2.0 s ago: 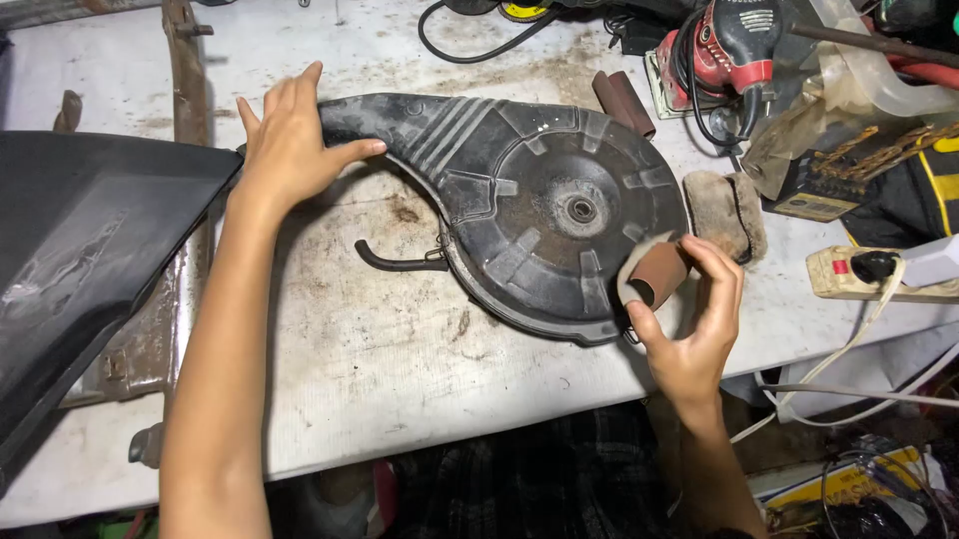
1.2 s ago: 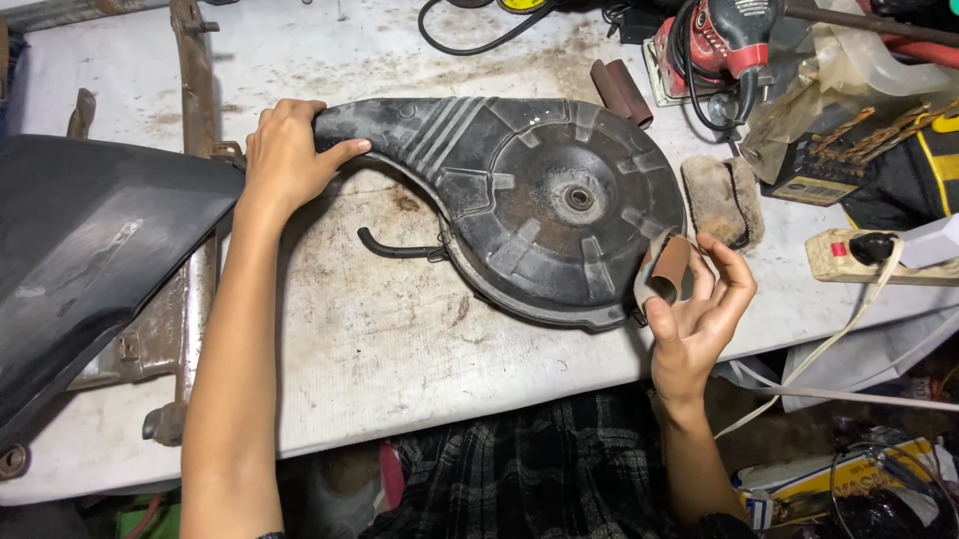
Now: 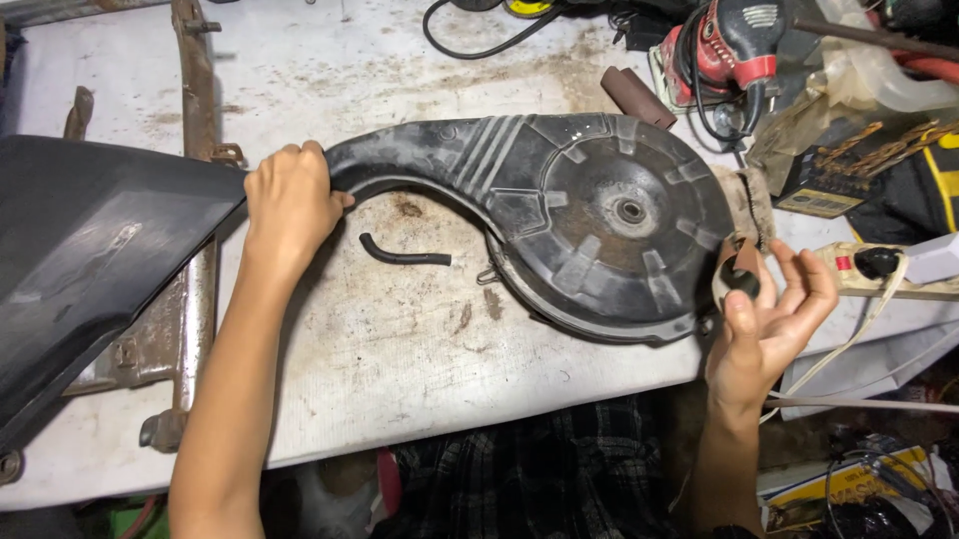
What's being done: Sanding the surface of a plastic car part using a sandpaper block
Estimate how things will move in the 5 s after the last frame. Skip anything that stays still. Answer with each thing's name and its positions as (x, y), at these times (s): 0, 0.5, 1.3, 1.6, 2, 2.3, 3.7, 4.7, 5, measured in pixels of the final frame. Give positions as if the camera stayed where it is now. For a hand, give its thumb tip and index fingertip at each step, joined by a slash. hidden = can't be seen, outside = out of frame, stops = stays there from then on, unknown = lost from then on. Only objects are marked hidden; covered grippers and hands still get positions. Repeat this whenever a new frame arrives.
black air cleaner housing with curved snout: (554, 205) (565, 225) (525, 236) (516, 239) (512, 248) stops
curled brown sandpaper with pale backing: (737, 271) (731, 259) (690, 214) (663, 212) (658, 215) (658, 213) (567, 286) (581, 272) (594, 271)
left hand: (350, 198)/(309, 177) (347, 262)/(299, 239) (323, 351)/(261, 338) (318, 365)/(255, 365) (463, 270)/(369, 211) (476, 249)/(393, 209) (491, 296)/(495, 284) (503, 321)/(507, 303) (503, 321)/(505, 306)
right hand: (737, 295)/(807, 259) (733, 278)/(817, 240) (678, 226)/(760, 187) (641, 227)/(716, 178) (630, 232)/(703, 184) (626, 232)/(703, 186) (530, 335)/(549, 272) (550, 314)/(570, 261) (560, 307)/(582, 255)

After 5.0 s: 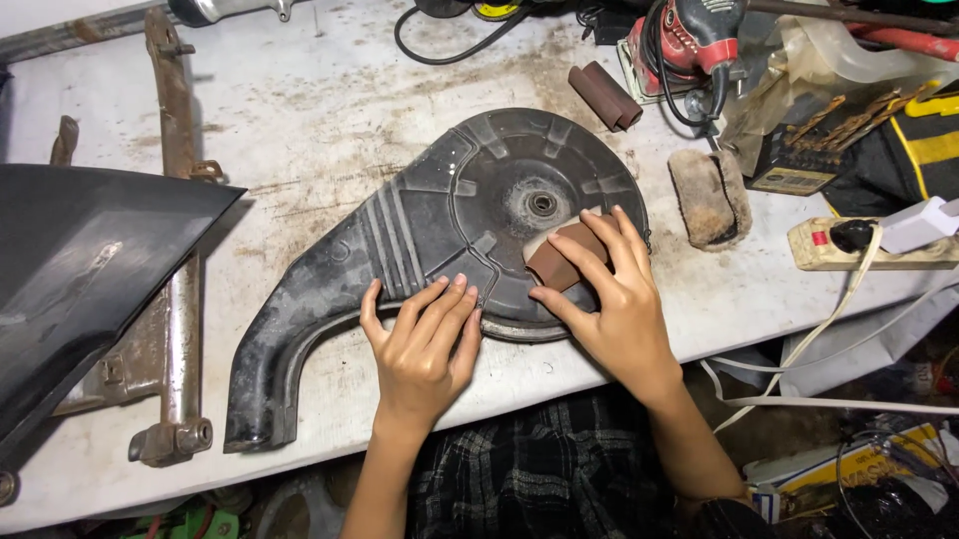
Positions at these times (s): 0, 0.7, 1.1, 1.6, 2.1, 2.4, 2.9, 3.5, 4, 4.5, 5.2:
curled brown sandpaper with pale backing: (563, 255) (589, 236) (582, 234) (556, 252) (532, 282) (537, 272) (542, 269) (518, 274) (531, 270) stops
left hand: (476, 309)/(477, 294) (474, 305)/(477, 295) (475, 306)/(475, 294) (475, 306)/(477, 293) (475, 304)/(476, 295) (474, 303)/(475, 294) (472, 305)/(474, 295) (461, 307)/(491, 281) (462, 302)/(496, 278) stops
right hand: (533, 292)/(551, 239) (556, 273)/(577, 224) (553, 273)/(573, 224) (523, 307)/(537, 253) (501, 346)/(511, 285) (515, 321)/(525, 265) (516, 324)/(529, 268) (491, 334)/(530, 246) (700, 506)/(701, 514) unknown

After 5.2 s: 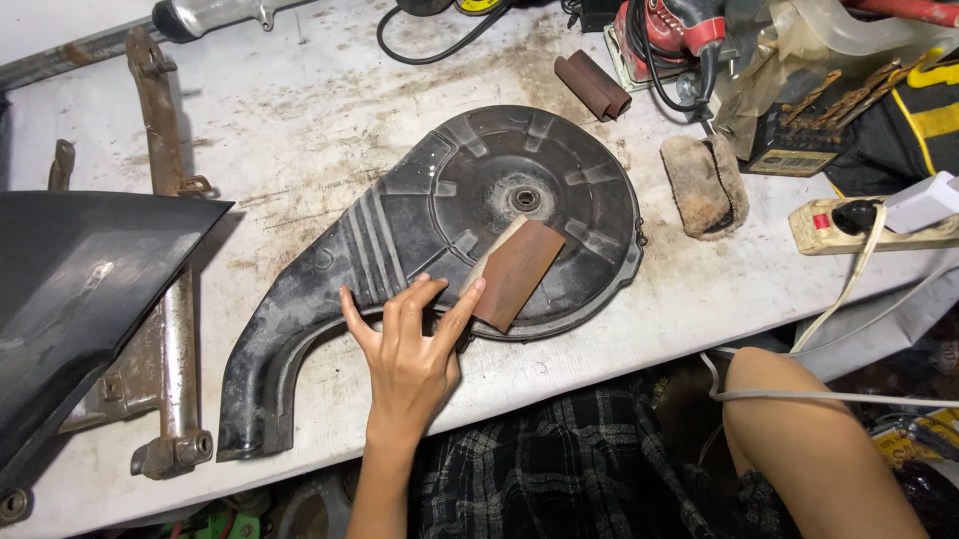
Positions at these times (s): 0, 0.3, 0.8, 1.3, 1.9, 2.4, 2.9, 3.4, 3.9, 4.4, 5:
curled brown sandpaper with pale backing: (514, 273) (514, 273) (514, 273) (514, 273) (529, 258) (539, 255) (528, 266) (518, 263) (542, 254) (552, 241) (524, 275)
left hand: (448, 313)/(481, 286) (446, 312)/(481, 285) (448, 310)/(483, 284) (431, 322)/(474, 282) (454, 322)/(464, 298) (442, 317)/(455, 296) (441, 317)/(454, 297) (442, 317)/(456, 298) stops
right hand: (798, 467)/(797, 474) (832, 452)/(836, 461) (899, 475)/(924, 493) (515, 398)/(535, 302) (507, 319)/(509, 252) (514, 308)/(532, 248) (503, 319)/(524, 266) (492, 300)/(521, 254) (513, 290)/(526, 247) (520, 292)/(546, 238) (502, 333)/(526, 267)

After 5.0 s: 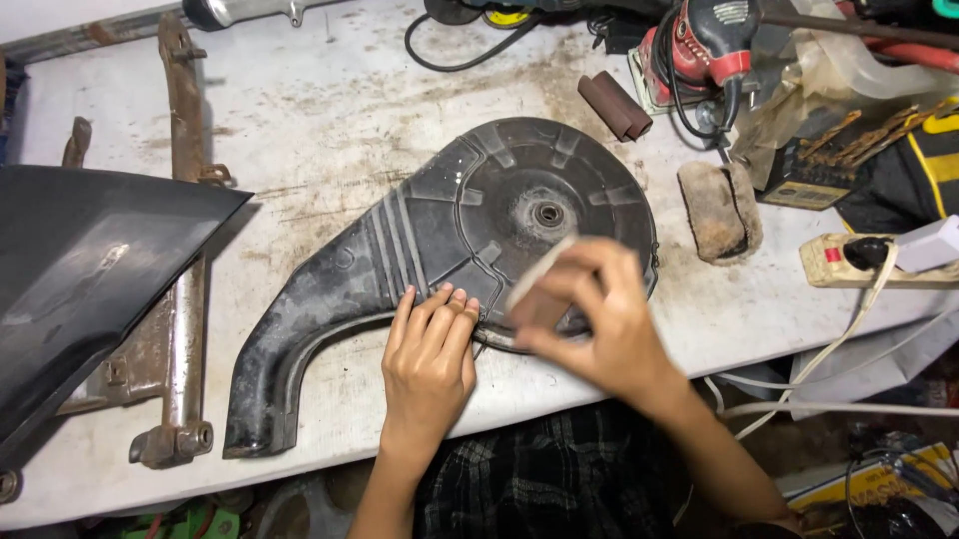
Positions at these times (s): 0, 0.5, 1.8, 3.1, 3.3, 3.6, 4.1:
curled brown sandpaper with pale backing: (542, 287) (580, 250) (534, 301) (576, 254) (529, 307) (558, 275) (528, 308)
left hand: (464, 318)/(476, 312) (462, 320)/(477, 309) (442, 340)/(488, 295) (441, 334)/(479, 298) stops
right hand: (519, 344)/(548, 280) (548, 307)/(582, 249) (522, 358)/(531, 302) (539, 311)/(556, 257) (509, 362)/(523, 300) (534, 329)/(551, 274) (508, 370)/(520, 303)

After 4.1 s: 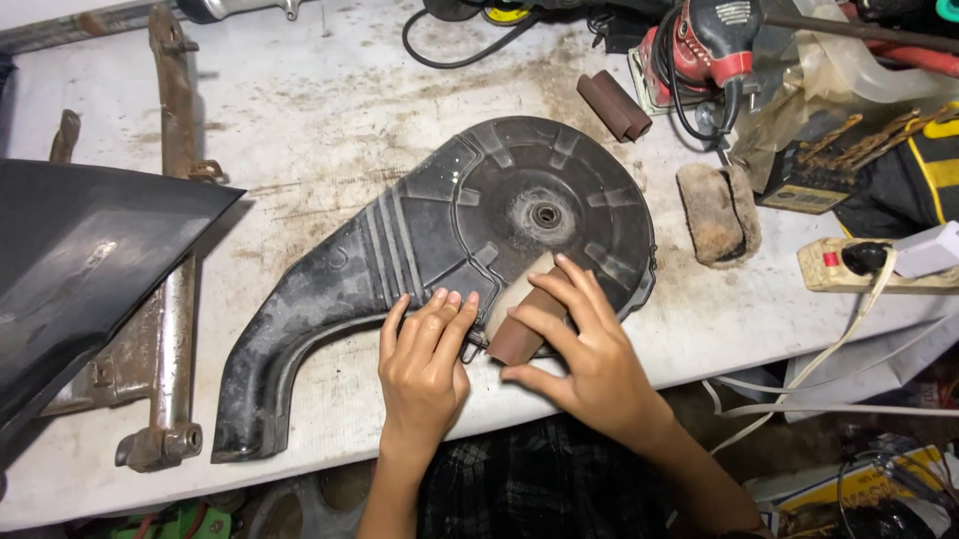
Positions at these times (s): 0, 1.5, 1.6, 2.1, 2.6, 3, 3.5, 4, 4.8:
curled brown sandpaper with pale backing: (524, 310) (537, 297) (521, 315) (549, 270) (573, 248) (557, 259) (569, 254) (533, 288) (551, 273)
right hand: (504, 372)/(517, 305) (518, 350)/(532, 293) (504, 371)/(515, 315) (524, 330)/(539, 278) (541, 303)/(556, 252) (531, 320)/(543, 264) (539, 303)/(554, 252) (513, 340)/(529, 278) (528, 318)/(543, 262)

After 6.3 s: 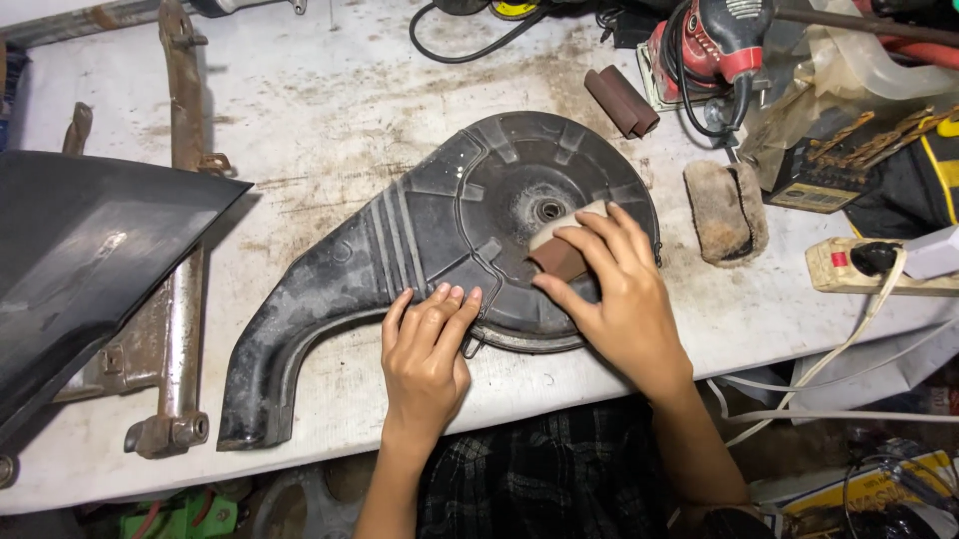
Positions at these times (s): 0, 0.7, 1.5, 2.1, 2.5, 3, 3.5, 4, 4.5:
curled brown sandpaper with pale backing: (568, 243) (537, 275) (512, 292) (566, 237) (560, 239) (556, 247) (541, 284) (572, 279) (616, 258)
left hand: (440, 327)/(478, 295) (440, 326)/(478, 295) (443, 321)/(477, 294) (441, 322)/(477, 295) (440, 325)/(477, 294) (439, 326)/(477, 296) (443, 327)/(479, 299) (481, 320)/(482, 298) (521, 314)/(484, 298)
right hand: (533, 292)/(550, 236) (515, 327)/(527, 265) (493, 351)/(505, 288) (536, 279)/(554, 229) (528, 285)/(548, 233) (527, 294)/(544, 241) (525, 330)/(540, 274) (551, 322)/(566, 267) (577, 300)/(599, 254)

